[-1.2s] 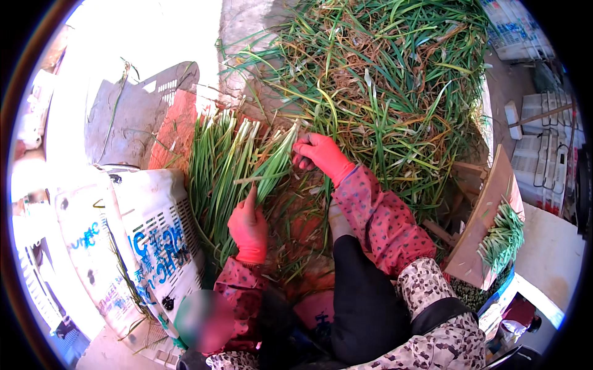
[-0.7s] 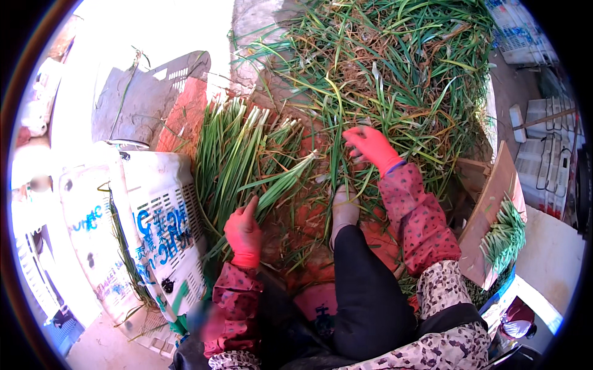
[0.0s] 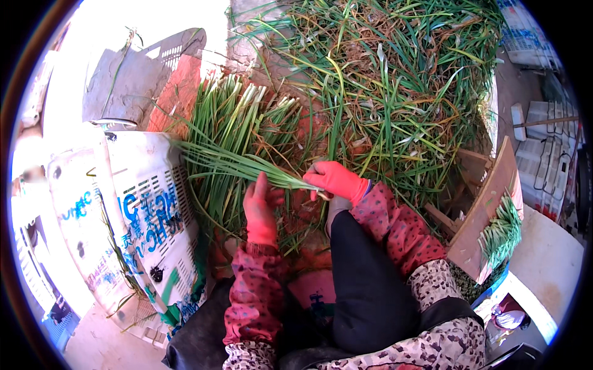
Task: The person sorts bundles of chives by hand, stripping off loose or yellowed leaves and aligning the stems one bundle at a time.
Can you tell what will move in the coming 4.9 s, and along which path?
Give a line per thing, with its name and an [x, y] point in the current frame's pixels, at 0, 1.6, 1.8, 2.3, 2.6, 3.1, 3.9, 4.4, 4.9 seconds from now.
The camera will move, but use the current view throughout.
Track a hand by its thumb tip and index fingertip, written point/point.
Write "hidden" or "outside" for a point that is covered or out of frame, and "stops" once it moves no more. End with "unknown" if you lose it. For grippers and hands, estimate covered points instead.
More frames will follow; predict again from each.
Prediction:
bunch of green chives: [252, 169] [245, 182] [259, 188] [261, 196] [241, 190] [260, 202] [298, 122] [317, 175] [313, 193]
left hand: [265, 177]/[268, 177] [233, 179]/[243, 173] [266, 182]/[278, 179] [277, 196]/[279, 187] [244, 175]/[241, 167] [241, 170]/[240, 165] [310, 122]/[305, 112] [350, 133]/[351, 126] [319, 160]/[319, 150]
right hand: [306, 176]/[306, 182] [350, 179]/[357, 149] [313, 178]/[308, 163] [297, 132]/[299, 120] [280, 130]/[285, 113] [448, 98]/[451, 98] [390, 91]/[389, 84] [427, 101]/[424, 93] [321, 150]/[318, 140]

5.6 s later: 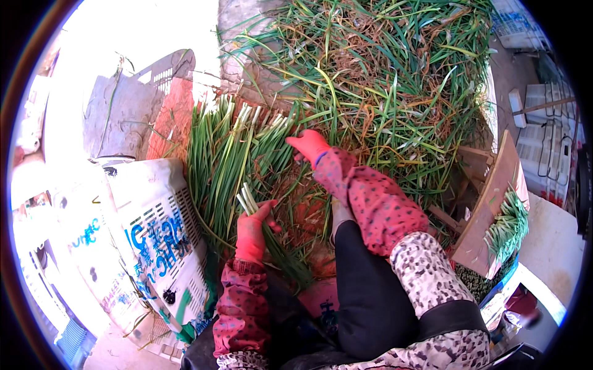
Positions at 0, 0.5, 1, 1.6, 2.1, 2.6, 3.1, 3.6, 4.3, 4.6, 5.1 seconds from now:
bunch of green chives: [271, 240] [281, 179] [261, 216] [263, 212] [256, 187] [273, 184] [211, 224] [292, 189] [235, 229] [235, 188] [229, 229]
left hand: [265, 204]/[271, 202] [291, 175]/[287, 163] [254, 178]/[259, 172] [250, 173]/[253, 166] [269, 180]/[266, 170] [281, 178]/[271, 164] [209, 194]/[211, 190] [295, 190]/[290, 181] [224, 193]/[228, 189] [250, 184]/[245, 175] [216, 199]/[211, 176]
right hand: [292, 136]/[294, 140] [286, 162]/[297, 168] [284, 114]/[283, 110] [316, 121]/[311, 109] [301, 134]/[297, 128] [301, 160]/[296, 157] [322, 145]/[318, 141] [312, 172]/[308, 169] [311, 113]/[311, 113] [310, 138]/[310, 139] [326, 139]/[329, 132]

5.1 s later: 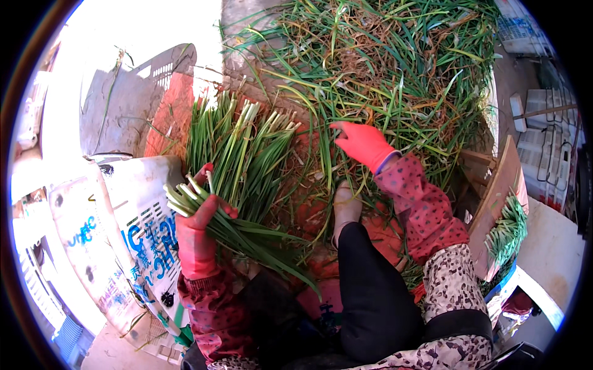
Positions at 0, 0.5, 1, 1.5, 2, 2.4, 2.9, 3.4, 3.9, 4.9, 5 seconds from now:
bunch of green chives: [232, 229] [259, 165] [259, 193] [261, 221] [265, 223] [259, 222] [254, 206] [265, 224] [264, 226] [280, 216] [280, 217]
left hand: [219, 197]/[214, 172] [270, 167]/[261, 154] [274, 177]/[272, 167] [272, 194]/[272, 184] [276, 193]/[277, 186] [264, 189]/[268, 176] [266, 199]/[261, 192] [278, 209]/[275, 198] [273, 202]/[276, 186] [288, 187]/[290, 172] [284, 188]/[286, 175]
right hand: [333, 137]/[336, 130] [286, 136]/[287, 136] [297, 165]/[303, 157] [283, 194]/[282, 183] [309, 167]/[316, 158] [320, 143]/[317, 114] [301, 169]/[305, 161] [364, 119]/[362, 115] [288, 176]/[287, 174] [280, 176]/[277, 149] [282, 186]/[277, 161]

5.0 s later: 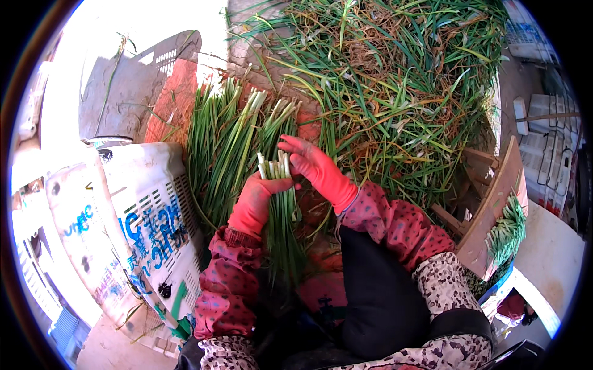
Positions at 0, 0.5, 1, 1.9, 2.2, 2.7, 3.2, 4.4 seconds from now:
bunch of green chives: [281, 209] [234, 217] [251, 187] [271, 171] [267, 185] [268, 200] [269, 209] [253, 205]
left hand: [285, 179]/[288, 167] [221, 181]/[223, 171] [259, 187]/[256, 179] [287, 163]/[283, 153] [279, 168]/[276, 159] [283, 174]/[283, 158] [281, 190]/[283, 172] [256, 175]/[263, 168]
right hand: [284, 177]/[278, 152] [293, 115]/[289, 105] [297, 156]/[290, 152] [300, 139]/[300, 137] [302, 154]/[298, 146] [287, 161]/[293, 160] [360, 129]/[360, 129] [341, 132]/[340, 108]

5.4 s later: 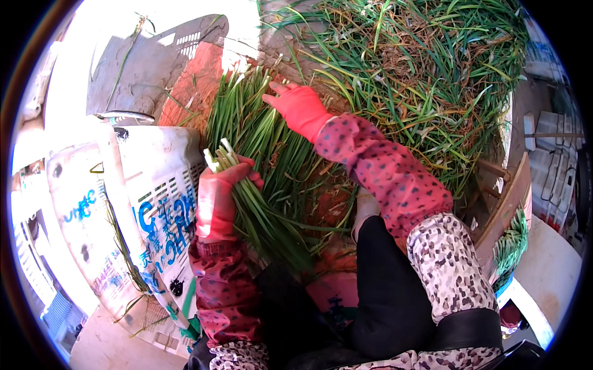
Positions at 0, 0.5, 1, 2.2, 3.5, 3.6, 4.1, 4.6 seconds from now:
bunch of green chives: [255, 208] [265, 179] [270, 214] [292, 189] [293, 233] [291, 230] [314, 214] [362, 198]
left hand: [242, 164]/[246, 159] [264, 154]/[262, 145] [256, 176]/[254, 150] [303, 165]/[300, 157] [306, 195]/[313, 183] [308, 201]/[315, 190] [328, 169]/[330, 164] [380, 165]/[380, 154]
right hand: [283, 106]/[272, 97] [265, 144]/[255, 130] [315, 103]/[315, 100] [329, 147]/[329, 144] [314, 194]/[311, 186] [327, 194]/[325, 186] [446, 171]/[454, 180] [399, 154]/[403, 154]

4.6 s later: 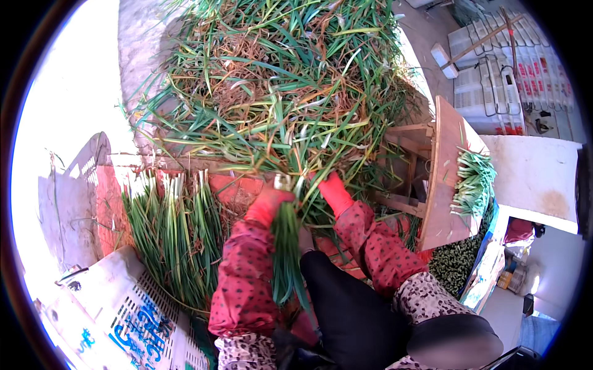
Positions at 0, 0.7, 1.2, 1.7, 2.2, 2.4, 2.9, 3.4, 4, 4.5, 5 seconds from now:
bunch of green chives: [286, 236] [273, 281] [252, 281] [247, 283] [274, 368] outside outside outside outside outside outside
clump of green and yellowed leaf scraps: [310, 171] [287, 160] [278, 73] outside hidden hidden hidden hidden hidden hidden hidden
left hand: [285, 198]/[283, 185] [271, 255]/[261, 225] [244, 262]/[240, 245] [241, 264]/[237, 242] [252, 337]/[253, 321] outside outside outside outside outside outside/[286, 366]
right hand: [300, 176]/[309, 169] [276, 179]/[295, 173] [293, 48]/[292, 51] [334, 1]/outside [180, 365]/[160, 339] outside outside unknown

